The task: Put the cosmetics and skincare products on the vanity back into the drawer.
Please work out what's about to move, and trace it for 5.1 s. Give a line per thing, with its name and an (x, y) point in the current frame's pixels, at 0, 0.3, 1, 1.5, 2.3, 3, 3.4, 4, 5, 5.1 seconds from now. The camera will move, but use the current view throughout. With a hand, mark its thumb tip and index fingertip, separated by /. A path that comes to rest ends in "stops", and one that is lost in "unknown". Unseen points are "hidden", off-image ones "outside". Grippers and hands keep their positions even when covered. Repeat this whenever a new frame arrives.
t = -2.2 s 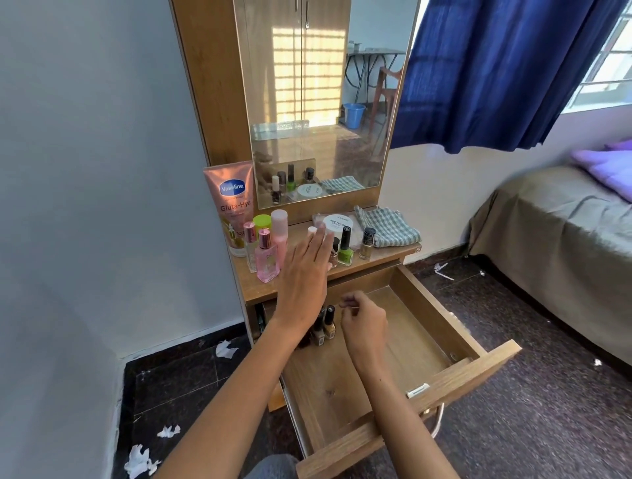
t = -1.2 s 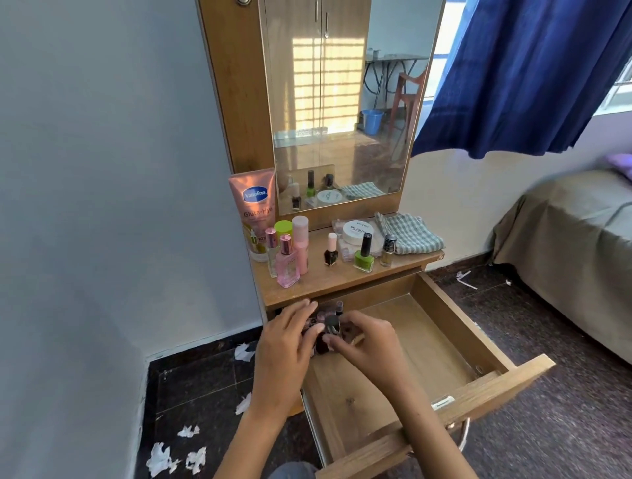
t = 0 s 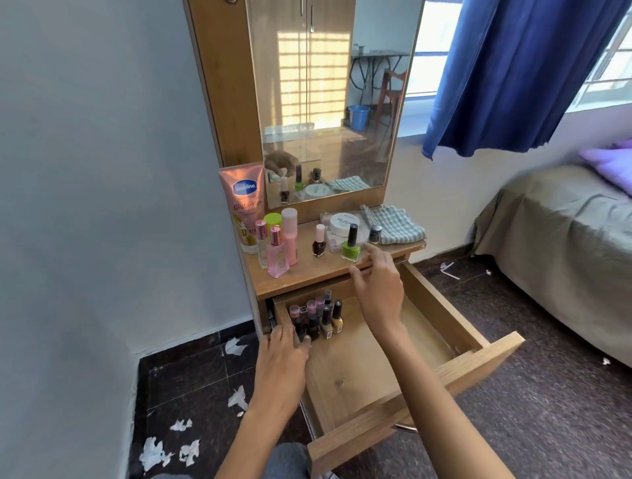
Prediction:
green nail polish bottle: (351, 247) (351, 246) (328, 336) (318, 344) hidden hidden hidden hidden (318, 345) (318, 345)
gold nail polish bottle with dark grey cap: (374, 236) (374, 236) (374, 236) (374, 236) (374, 236) (362, 263) (338, 332) (333, 339) stops
dark nail polish bottle with pale pink cap: (319, 242) (319, 242) (319, 242) (319, 242) (319, 242) (319, 242) (319, 242) (319, 242) (338, 245) (346, 257)
left hand: (298, 378)/(304, 356) (305, 354)/(314, 337) (305, 344)/(312, 323) (304, 348)/(312, 329) (319, 352)/(325, 322) (316, 355)/(324, 326) (315, 354)/(323, 325) (313, 351)/(323, 316) (339, 257)/(348, 249) (348, 271)/(358, 259)
right hand: (351, 265)/(364, 244) (342, 251)/(361, 234) (327, 339)/(333, 330) (323, 344)/(323, 339) (365, 272)/(376, 264) (352, 266)/(362, 257) (335, 343)/(337, 331) (355, 326)/(348, 322) (358, 307)/(357, 297) (352, 302)/(363, 287)

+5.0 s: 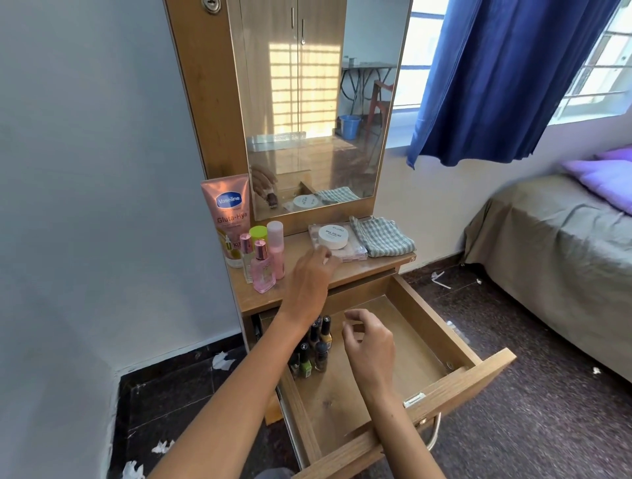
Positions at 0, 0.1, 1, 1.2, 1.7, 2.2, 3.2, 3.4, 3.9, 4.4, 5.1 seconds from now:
dark nail polish bottle with pale pink cap: (324, 259) (332, 272) (338, 351) (332, 346) (333, 349) (335, 351) hidden hidden hidden hidden (330, 351)
pink perfume bottle: (263, 269) (263, 269) (263, 269) (263, 269) (263, 269) (263, 269) (268, 267) (269, 267) (272, 300) (326, 361) (309, 385)
left hand: (325, 271)/(335, 262) (335, 285)/(345, 274) (295, 356)/(295, 333) (295, 356)/(295, 332) (297, 360)/(298, 337) (297, 362)/(298, 339) (274, 278)/(264, 247) (273, 278)/(267, 248) (274, 297)/(274, 271) (329, 360)/(334, 332) (280, 348)/(284, 328)
right hand: (346, 323)/(344, 313) (340, 318)/(351, 302) (342, 353)/(343, 352) (336, 360)/(335, 352) (346, 360)/(331, 353) (340, 360)/(341, 354) (303, 319)/(299, 313) (305, 321)/(301, 319) (294, 319)/(299, 293) (321, 380)/(319, 356) (309, 394)/(318, 398)

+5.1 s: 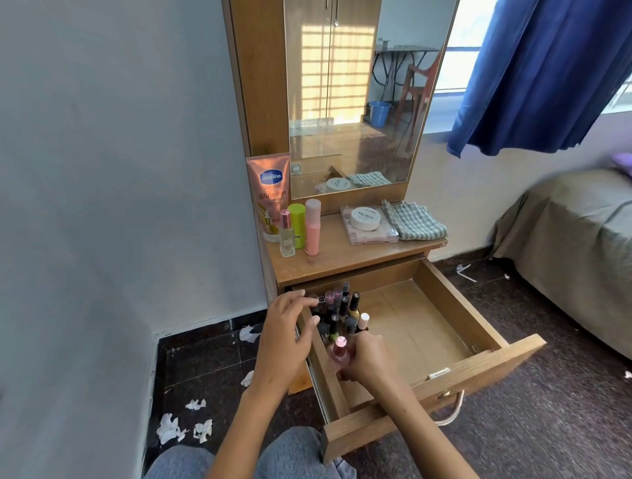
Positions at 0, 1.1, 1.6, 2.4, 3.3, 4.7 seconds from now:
clear perfume bottle with pink cap: (286, 235) (286, 230) (309, 264) (357, 343) (348, 351) (348, 351)
lime green roll-on bottle: (297, 225) (297, 225) (297, 225) (297, 225) (297, 225) (295, 241)
left hand: (316, 316)/(320, 299) (296, 246)/(276, 226) (311, 279)/(301, 261) (343, 338)/(342, 327) (331, 321)/(331, 311) (292, 248)/(294, 239)
right hand: (339, 362)/(348, 365) (341, 311)/(341, 308) (343, 305)/(347, 295) (354, 356)/(357, 342) (360, 332)/(357, 317) (357, 303)/(359, 287)

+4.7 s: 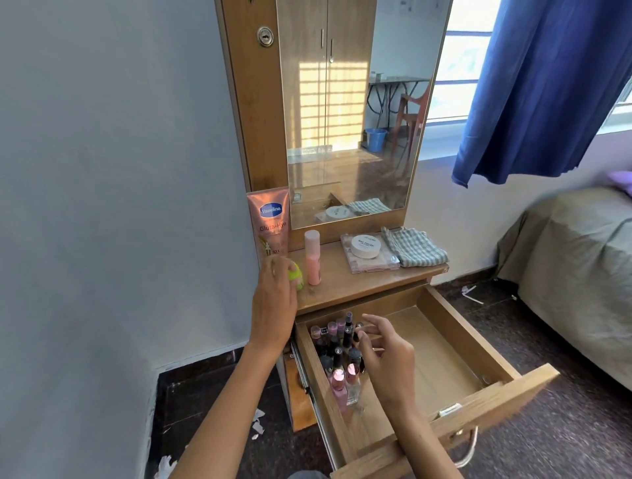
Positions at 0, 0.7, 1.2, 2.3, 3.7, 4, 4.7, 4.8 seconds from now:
lime green roll-on bottle: (294, 277) (387, 343) (375, 380) stops
tall pink spray bottle: (313, 258) (313, 258) (313, 258) (313, 258) (388, 346) (381, 349) stops
left hand: (293, 280)/(295, 271) (367, 343)/(365, 310) (355, 374)/(363, 356) (324, 262)/(320, 231) (376, 358)/(373, 333) (375, 356)/(374, 334) (358, 320)/(341, 290) (356, 321)/(341, 290)
right hand: (360, 335)/(362, 318) (371, 348)/(383, 325) (371, 387)/(379, 365) (352, 322)/(352, 312) (386, 338)/(397, 334) (376, 345)/(387, 340) (358, 264)/(365, 245) (355, 259)/(362, 245)

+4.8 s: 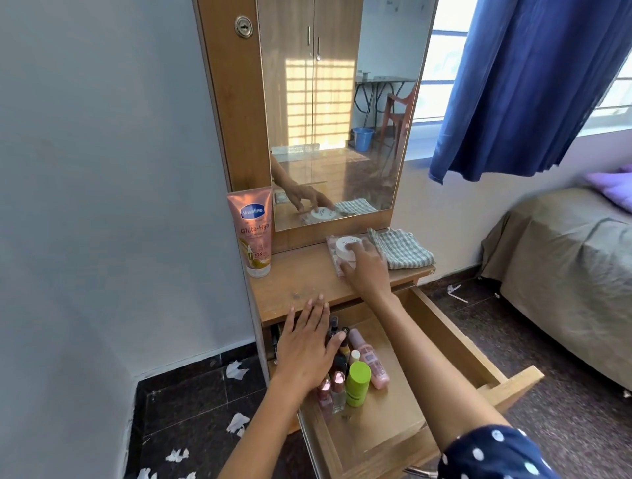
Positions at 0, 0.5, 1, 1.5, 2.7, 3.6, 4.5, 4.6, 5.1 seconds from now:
round white powder jar: (348, 248) (311, 271) (311, 271) (311, 271) (311, 271) (311, 271) (353, 280) (377, 290) (395, 331)
clear flat makeup palette: (341, 261) (341, 261) (346, 254) (344, 267) (390, 336) (385, 352) (398, 353) stops
right hand: (340, 262)/(348, 248) (343, 268)/(356, 256) (334, 274)/(358, 258) (331, 283)/(359, 263) (381, 343)/(400, 318) (378, 322)/(372, 316) (342, 288)/(361, 281) (364, 297)/(386, 293) (382, 336)/(404, 327)

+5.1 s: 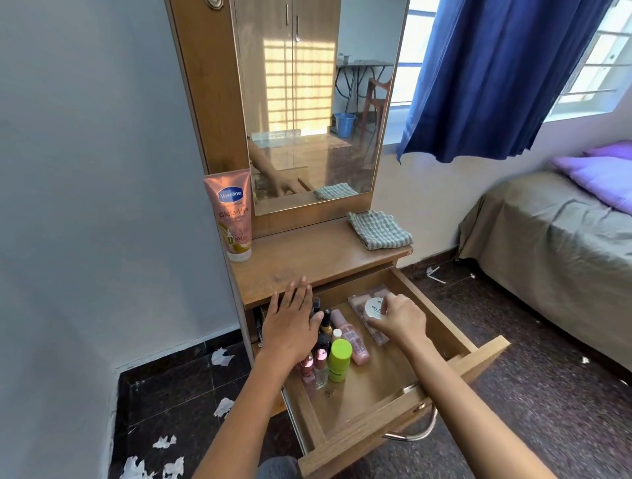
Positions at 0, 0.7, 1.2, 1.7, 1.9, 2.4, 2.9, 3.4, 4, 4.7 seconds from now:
pink Vaseline lotion tube: (231, 213) (231, 213) (226, 178) (256, 188) (317, 251) (376, 299) (401, 314) (383, 368) (362, 396) (358, 399)
left hand: (319, 306)/(307, 277) (290, 270)/(282, 239) (241, 216)/(239, 173) (283, 211)/(283, 209) (319, 215)/(318, 218) (391, 254)/(389, 251) (350, 333)/(360, 305) (341, 361)/(353, 339) stops
right hand: (363, 314)/(384, 305) (317, 287)/(321, 283) (295, 273)/(297, 267) (304, 270)/(312, 259) (308, 275)/(332, 252) (372, 289)/(384, 274) (407, 300)/(424, 294) (399, 348)/(423, 334) (345, 377)/(368, 378) (342, 379)/(366, 368)

